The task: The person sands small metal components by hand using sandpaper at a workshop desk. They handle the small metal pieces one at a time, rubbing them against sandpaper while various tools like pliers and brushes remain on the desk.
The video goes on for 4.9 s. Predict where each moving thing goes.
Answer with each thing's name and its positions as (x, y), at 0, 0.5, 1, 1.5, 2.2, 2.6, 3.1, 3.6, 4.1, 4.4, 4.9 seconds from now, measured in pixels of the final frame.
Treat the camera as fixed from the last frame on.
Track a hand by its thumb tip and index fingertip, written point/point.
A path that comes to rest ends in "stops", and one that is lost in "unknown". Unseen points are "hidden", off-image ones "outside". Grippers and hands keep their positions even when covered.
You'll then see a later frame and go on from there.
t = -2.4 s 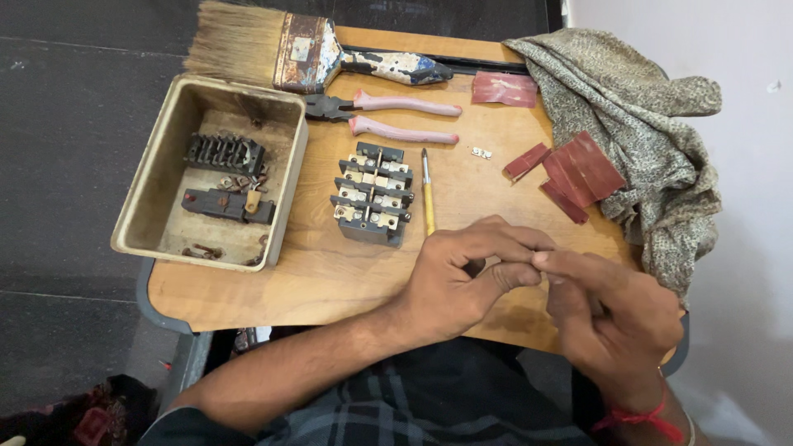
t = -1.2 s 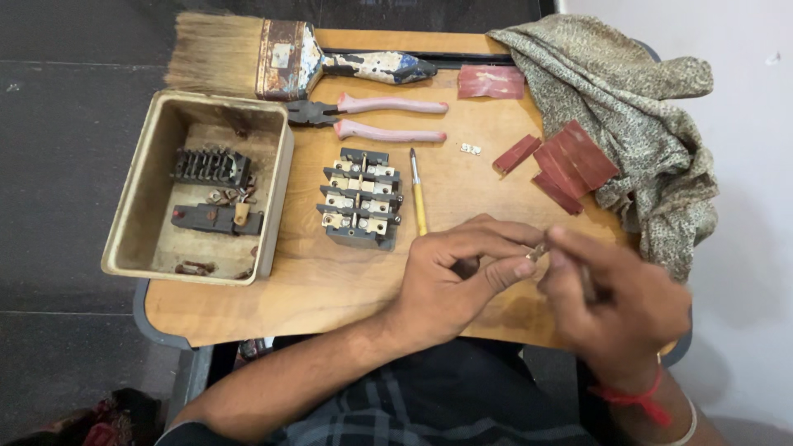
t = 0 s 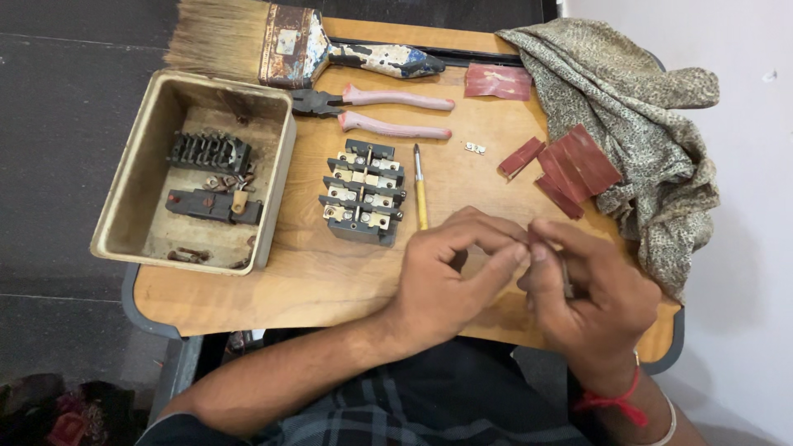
small metal contact piece: (525, 247) (528, 252) (526, 241) (522, 226) (528, 241) (523, 240) (523, 239) (527, 240) (533, 248) stops
folded red sandpaper strip: (558, 266) (546, 243) (548, 232) (553, 241) (542, 237) (537, 242) (536, 240) (538, 239) (544, 240) (550, 246) (547, 248)
left hand: (517, 257)/(521, 254) (523, 262)/(522, 260) (509, 246)/(519, 243) (505, 231)/(512, 229) (522, 266)/(525, 263) (521, 253)/(530, 260) (518, 254)/(527, 234) (516, 249)/(525, 238) (525, 259)/(533, 250) (528, 270)/(535, 260) (527, 262)/(534, 251)
right hand: (542, 243)/(549, 223) (544, 235)/(551, 215) (546, 230)/(556, 206) (559, 244)/(569, 214) (546, 241)/(552, 214) (539, 247)/(538, 223) (540, 247)/(540, 221) (544, 242)/(549, 220) (550, 245)/(556, 221) (558, 247)/(565, 226) (552, 249)/(558, 230)

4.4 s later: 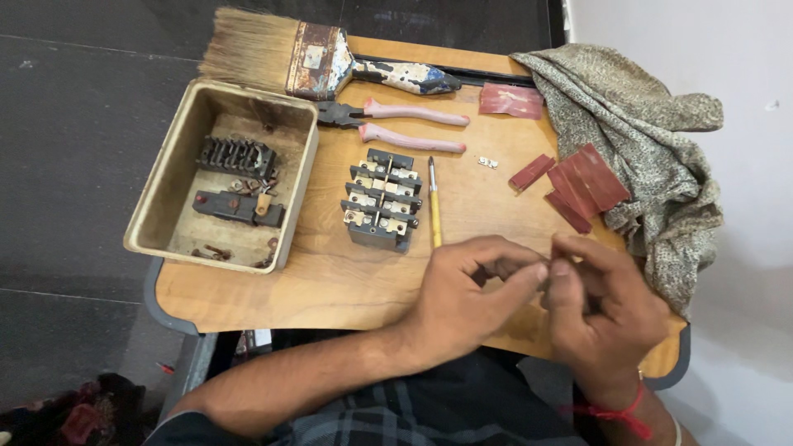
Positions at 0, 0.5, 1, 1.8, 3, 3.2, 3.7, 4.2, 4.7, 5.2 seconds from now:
folded red sandpaper strip: (558, 254) (555, 256) (551, 254) (559, 254) (559, 263) (557, 273) (562, 284) (563, 271) (565, 253) (554, 252)
left hand: (537, 277)/(543, 268) (536, 270)/(542, 259) (531, 258)/(536, 247) (539, 276)/(541, 266) (538, 281)/(541, 271) (530, 272)/(534, 260) (529, 270)/(534, 260) (532, 278)/(539, 270) (532, 265)/(537, 259) (535, 272)/(541, 265)

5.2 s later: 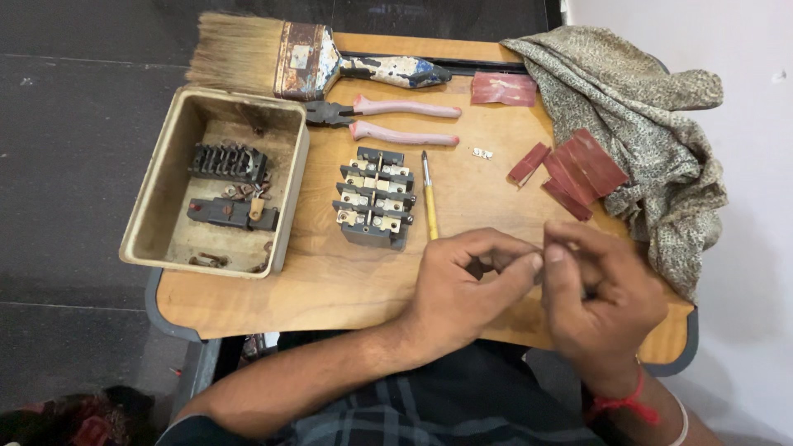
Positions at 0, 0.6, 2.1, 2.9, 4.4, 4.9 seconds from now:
small metal contact piece: (540, 254) (528, 243) (519, 242) (539, 233) hidden hidden
folded red sandpaper strip: (553, 244) (539, 240) hidden (523, 272) stops
speckled grey cloth rag: (638, 131) (638, 131) (638, 131) (592, 152) (573, 151) (580, 161)
narrow red sandpaper strip: (529, 164) (529, 164) (529, 164) (509, 173) hidden hidden
left hand: (534, 265)/(540, 258) (520, 251)/(528, 245) (509, 240)/(520, 232) (525, 240)/(535, 233) (544, 238)/(558, 209) (531, 224)/(528, 217)
right hand: (561, 243)/(564, 221) (544, 246)/(546, 226) (516, 263)/(523, 209) (636, 277)/(637, 280) (579, 235)/(578, 231) (620, 217)/(620, 219)

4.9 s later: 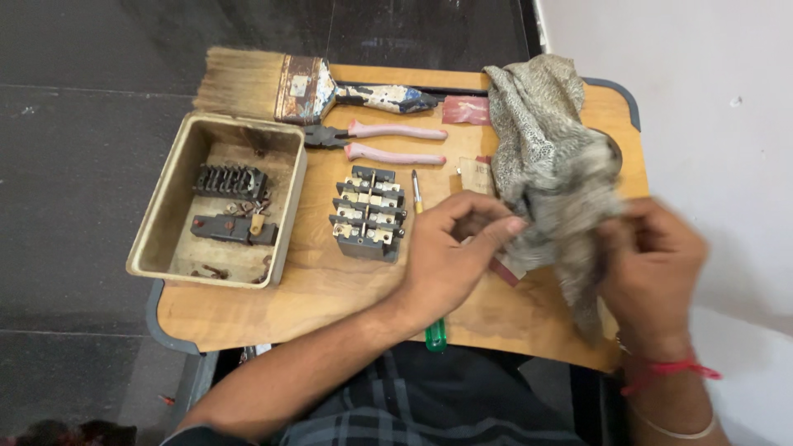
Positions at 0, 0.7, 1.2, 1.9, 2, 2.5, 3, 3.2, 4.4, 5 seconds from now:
small metal contact piece: hidden (521, 222) (522, 234) (534, 237) (538, 236) (533, 256) (574, 237) (575, 241) (542, 273) (536, 275)
folded red sandpaper strip: (506, 269) (506, 269) (506, 269) (506, 269) (506, 269) (516, 271) (542, 252) (533, 243) (534, 261) (540, 257)
speckled grey cloth rag: (554, 167) (604, 174) (596, 156) stops
left hand: (515, 227)/(512, 221) (497, 225)/(512, 228) (495, 257)/(509, 244) (510, 248)/(519, 245) (515, 250)/(521, 242) (472, 270)/(492, 258) (510, 259)/(511, 256) (506, 247)/(512, 246) (517, 277)/(528, 266) (524, 274)/(527, 269)
right hand: (596, 220)/(597, 221) (678, 235)/(676, 233) (534, 237)/(518, 226) (559, 226)/(557, 215) (562, 226)/(560, 213) (548, 254)/(548, 241) (597, 231)/(614, 227) (596, 234)/(619, 238) (560, 270)/(585, 267) (541, 273)/(567, 268)

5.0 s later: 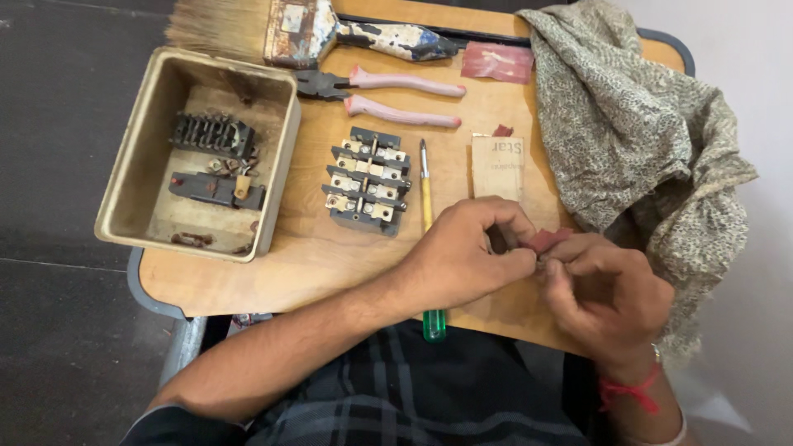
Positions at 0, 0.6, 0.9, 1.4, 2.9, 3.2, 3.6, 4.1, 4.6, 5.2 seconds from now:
small metal contact piece: (543, 261) (522, 251) (516, 248) (521, 248) (500, 247) (491, 253) (495, 248) hidden hidden hidden
folded red sandpaper strip: (549, 242) (525, 229) (513, 229) (518, 244) (505, 231) (501, 230) (496, 237) (494, 240) stops
large red sandpaper piece with printed tan back: (497, 167) (497, 167) (497, 167) (496, 140) (471, 139) stops
left hand: (530, 259)/(533, 253) (513, 235)/(504, 217) (504, 237)/(502, 203) (487, 211)/(500, 178) (487, 259)/(509, 221) (483, 250)/(509, 220) (477, 258)/(502, 222) (473, 263)/(498, 225) (484, 262)/(491, 228) (481, 266)/(497, 222)
right hand: (549, 259)/(578, 256) (529, 247)/(551, 256) (527, 242)/(544, 244) (529, 245)/(540, 239) (502, 258)/(541, 262) (501, 262)/(499, 244) (499, 262)/(501, 250) (500, 258)/(502, 253) (494, 267)/(494, 260) (496, 268)/(502, 259)

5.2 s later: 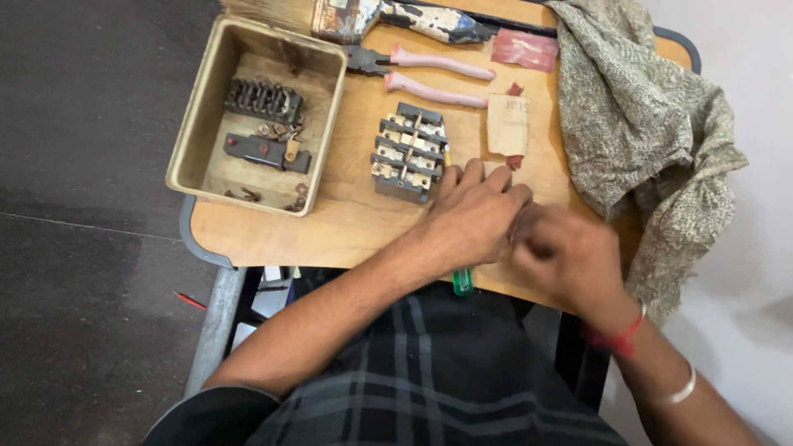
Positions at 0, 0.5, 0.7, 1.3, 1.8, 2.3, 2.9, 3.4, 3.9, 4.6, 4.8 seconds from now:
left hand: (501, 240)/(520, 200) (495, 231)/(516, 202) (521, 215)/(521, 196) (495, 234)/(522, 200) (502, 227)/(519, 204) (494, 224)/(509, 209) (500, 213)/(515, 190) (493, 218)/(512, 193) (497, 224)/(515, 195) (496, 225)/(513, 196) (500, 217)/(510, 206)
right hand: (516, 243)/(523, 235) (529, 216)/(534, 212) (510, 245)/(519, 236) (519, 234)/(522, 225) (529, 214)/(534, 208) (515, 237)/(520, 232) (512, 234)/(517, 228) (519, 232)/(526, 229) (524, 211)/(534, 211) (514, 244)/(516, 237) (523, 227)/(530, 224)

